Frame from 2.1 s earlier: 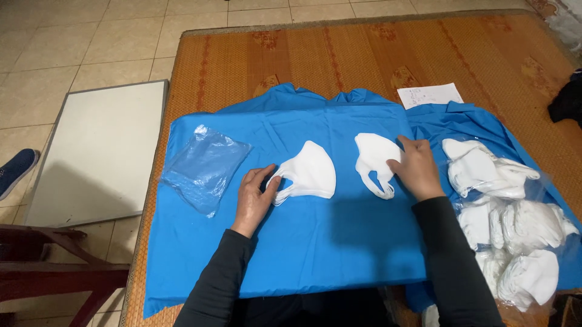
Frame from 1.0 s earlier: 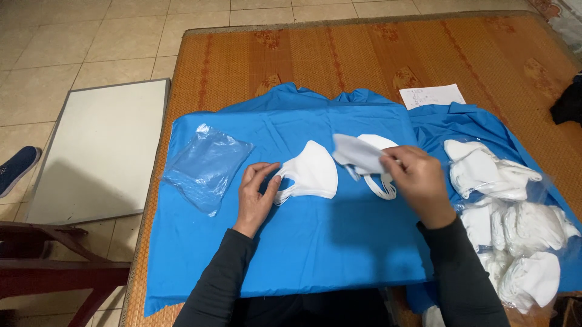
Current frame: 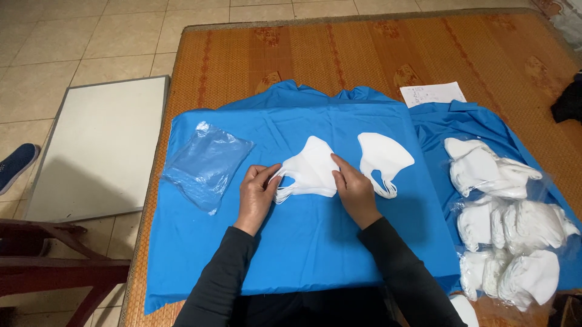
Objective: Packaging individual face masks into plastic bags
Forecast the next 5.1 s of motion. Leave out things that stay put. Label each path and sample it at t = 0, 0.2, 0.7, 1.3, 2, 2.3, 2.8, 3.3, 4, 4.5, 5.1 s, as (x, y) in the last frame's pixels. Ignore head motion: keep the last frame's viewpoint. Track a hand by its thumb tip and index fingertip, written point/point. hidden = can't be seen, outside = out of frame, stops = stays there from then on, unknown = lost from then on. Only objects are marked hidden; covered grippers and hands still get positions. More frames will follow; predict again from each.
white face mask: (384, 156) (384, 156) (384, 156) (384, 156) (382, 155) (381, 156) (314, 161) (315, 160) (310, 168) stops
left hand: (278, 179)/(278, 166) (279, 182)/(279, 168) (276, 183)/(279, 169) (280, 172)/(275, 163) (280, 172)/(275, 163) (280, 173)/(275, 163) (290, 195)/(279, 157) (278, 178)/(278, 162) (275, 182)/(281, 167) (280, 179)/(276, 163) (279, 174)/(274, 162)
right hand: (335, 171)/(332, 153) (333, 173)/(328, 161) (335, 174)/(328, 165) (398, 160)/(408, 139) (395, 161)/(405, 144) (401, 155)/(404, 152) (341, 171)/(340, 155) (340, 168)/(341, 149) (333, 176)/(328, 165) (357, 166)/(355, 155) (393, 160)/(401, 138)

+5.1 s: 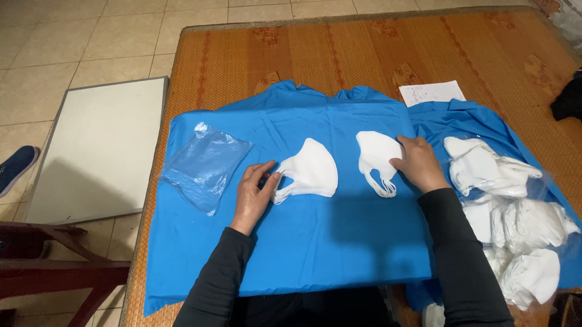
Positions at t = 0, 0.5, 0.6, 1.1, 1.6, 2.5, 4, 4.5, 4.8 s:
right hand: (393, 160)/(401, 137) (393, 162)/(402, 137) (394, 162)/(401, 139) (405, 149)/(405, 146) (406, 153)/(406, 145) (395, 155)/(400, 147) (388, 159)/(397, 146) (384, 162)/(398, 146) (384, 162)/(397, 150)

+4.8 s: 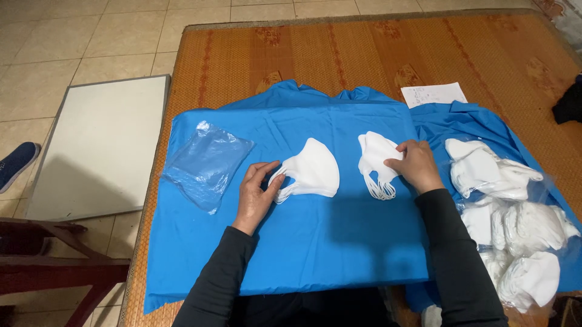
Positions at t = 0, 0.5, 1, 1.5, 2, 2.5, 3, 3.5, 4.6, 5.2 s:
white face mask: (383, 155) (383, 155) (383, 154) (383, 155) (382, 154) (380, 151) (313, 159) (312, 164) stops
left hand: (283, 177)/(279, 162) (284, 177)/(279, 162) (283, 176)/(278, 162) (284, 176)/(279, 161) (284, 178)/(279, 162) (283, 176)/(279, 160) (281, 176)/(272, 152) (279, 179)/(278, 165) (273, 170)/(271, 161) (275, 171)/(273, 162)
right hand: (386, 163)/(399, 151) (385, 162)/(397, 141) (387, 163)/(397, 140) (387, 162)/(399, 132) (387, 163)/(394, 137) (400, 148)/(402, 145) (338, 168)/(338, 145) (337, 165)/(336, 150) (393, 165)/(403, 141) (392, 168)/(403, 139)

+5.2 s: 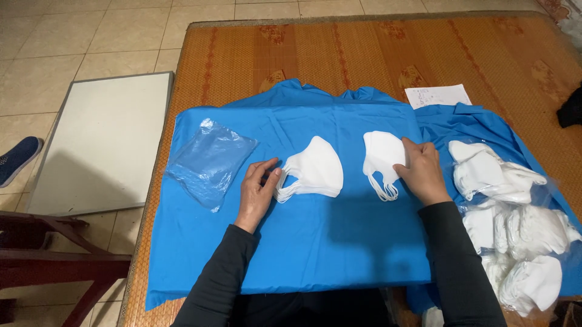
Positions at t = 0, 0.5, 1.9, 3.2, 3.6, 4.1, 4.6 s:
white face mask: (386, 155) (384, 162) (314, 167) (315, 166) (315, 166) (315, 166) hidden
white face mask: hidden hidden (386, 159) (386, 159) (382, 157) (377, 155) (313, 157)
right hand: (396, 169)/(407, 140) (401, 163)/(403, 153) (337, 168)/(329, 158) (395, 166)/(403, 136) (395, 166)/(400, 142) (397, 152)/(397, 147) (341, 165)/(340, 141)

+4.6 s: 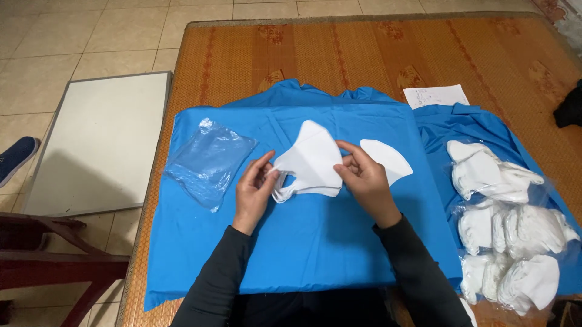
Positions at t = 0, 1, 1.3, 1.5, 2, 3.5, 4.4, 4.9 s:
stack of white face masks: (315, 183) (315, 183) (315, 183) (315, 183) (315, 183) (315, 183) (320, 167) (316, 179)
white face mask: (387, 160) (387, 160) (387, 160) (387, 160) (381, 161) (314, 164) hidden hidden
left hand: (280, 173)/(273, 151) (279, 180)/(285, 165) (284, 180)/(279, 158) (282, 172)/(267, 151) (282, 174)/(274, 153) (281, 176)/(281, 162) (320, 159)/(305, 156) (303, 193)/(298, 166)
right hand: (340, 166)/(339, 142) (338, 169)/(330, 159) (350, 165)/(346, 154) (391, 160)/(394, 140) (390, 164)/(395, 145) (336, 166)/(335, 152) (334, 179)/(345, 154) (318, 197)/(320, 158)

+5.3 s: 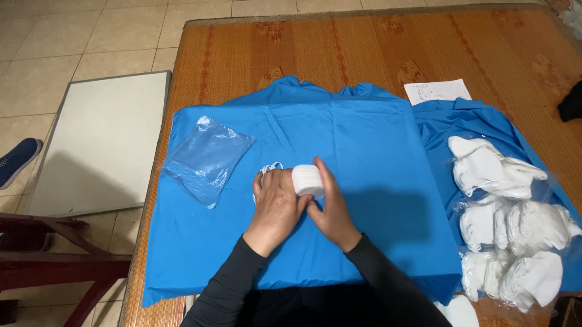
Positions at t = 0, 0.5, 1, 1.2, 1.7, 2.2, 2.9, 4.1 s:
clear plastic bag: (207, 161) (207, 161) (207, 161) (207, 161) (207, 161) (207, 161) (253, 145) (290, 145)
stack of white face masks: (305, 181) (306, 182) (305, 184) (303, 186) (307, 203) (304, 207) (302, 208) (292, 195)
left hand: (307, 200)/(293, 178) (308, 199)/(294, 178) (310, 199)/(296, 181) (306, 199)/(293, 181) (278, 231)/(281, 193) (244, 207)/(245, 186) (241, 166)/(242, 167) (276, 162)/(269, 162)
right hand: (311, 200)/(318, 159) (315, 200)/(325, 158) (318, 205)/(324, 164) (326, 207)/(333, 156) (325, 198)/(322, 173) (319, 202)/(322, 176) (320, 203)/(321, 172) (306, 190)/(294, 177)

